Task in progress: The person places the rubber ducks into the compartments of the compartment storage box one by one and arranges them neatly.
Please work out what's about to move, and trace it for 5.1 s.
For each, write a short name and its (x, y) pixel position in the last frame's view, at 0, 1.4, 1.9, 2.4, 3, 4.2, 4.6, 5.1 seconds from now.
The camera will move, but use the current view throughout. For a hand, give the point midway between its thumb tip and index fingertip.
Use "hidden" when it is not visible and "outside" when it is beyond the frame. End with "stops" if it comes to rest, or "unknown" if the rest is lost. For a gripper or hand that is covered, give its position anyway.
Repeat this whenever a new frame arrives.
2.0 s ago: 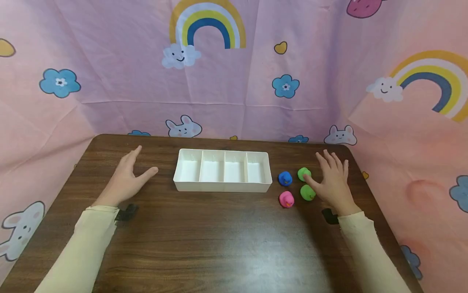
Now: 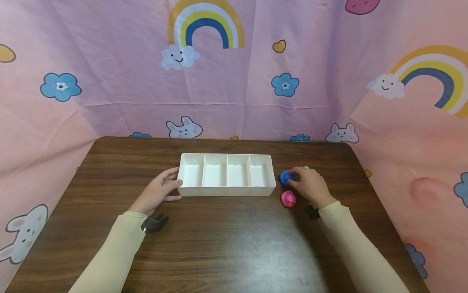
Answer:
blue rubber duck: (287, 177) (239, 162) (198, 164) (194, 168) (193, 175) stops
right hand: (280, 177) (235, 166) (193, 166) (186, 169) (185, 175) (219, 156) (280, 158) (300, 173)

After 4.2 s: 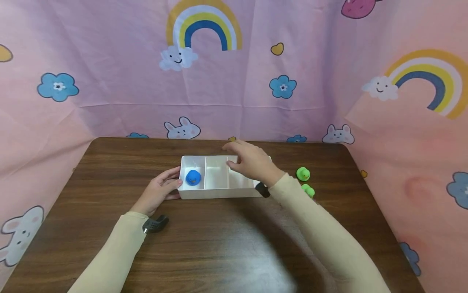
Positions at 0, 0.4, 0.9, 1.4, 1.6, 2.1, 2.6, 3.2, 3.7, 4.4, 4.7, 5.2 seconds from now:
green rubber duck: (303, 173) (303, 173) (303, 173) (302, 175) (302, 176) (302, 176) (305, 172) (299, 167) (289, 164) (277, 163) (271, 163) (245, 163)
right hand: (218, 157) (278, 159) (298, 173) (297, 175) (297, 175) (297, 177) (299, 173) (292, 169) (283, 166) (271, 165) (266, 166) (240, 166)

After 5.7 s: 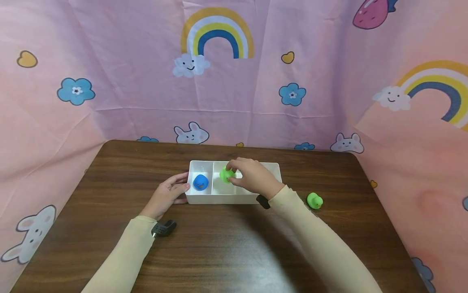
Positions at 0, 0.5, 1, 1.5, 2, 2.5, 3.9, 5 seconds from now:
green rubber duck: (314, 201) (314, 201) (314, 201) (314, 201) (314, 201) (314, 201) (315, 203) (311, 192)
right hand: (221, 176) (216, 181) (214, 182) (215, 180) (248, 171) (302, 190) (309, 203) (304, 195)

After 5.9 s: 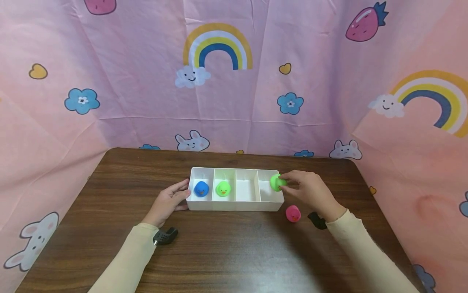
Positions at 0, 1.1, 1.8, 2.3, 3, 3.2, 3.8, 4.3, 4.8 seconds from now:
green rubber duck: (277, 182) (247, 189) stops
right hand: (272, 185) (239, 190) (237, 189) (237, 190) (254, 178) (270, 181) (286, 212) stops

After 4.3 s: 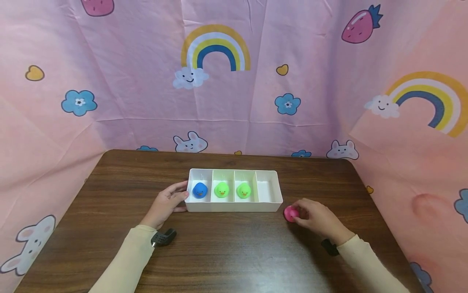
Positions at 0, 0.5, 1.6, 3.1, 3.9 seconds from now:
pink rubber duck: (291, 213) (291, 213) (293, 198) (266, 187) (266, 189)
right hand: (284, 214) (283, 214) (287, 200) (259, 187) (257, 188)

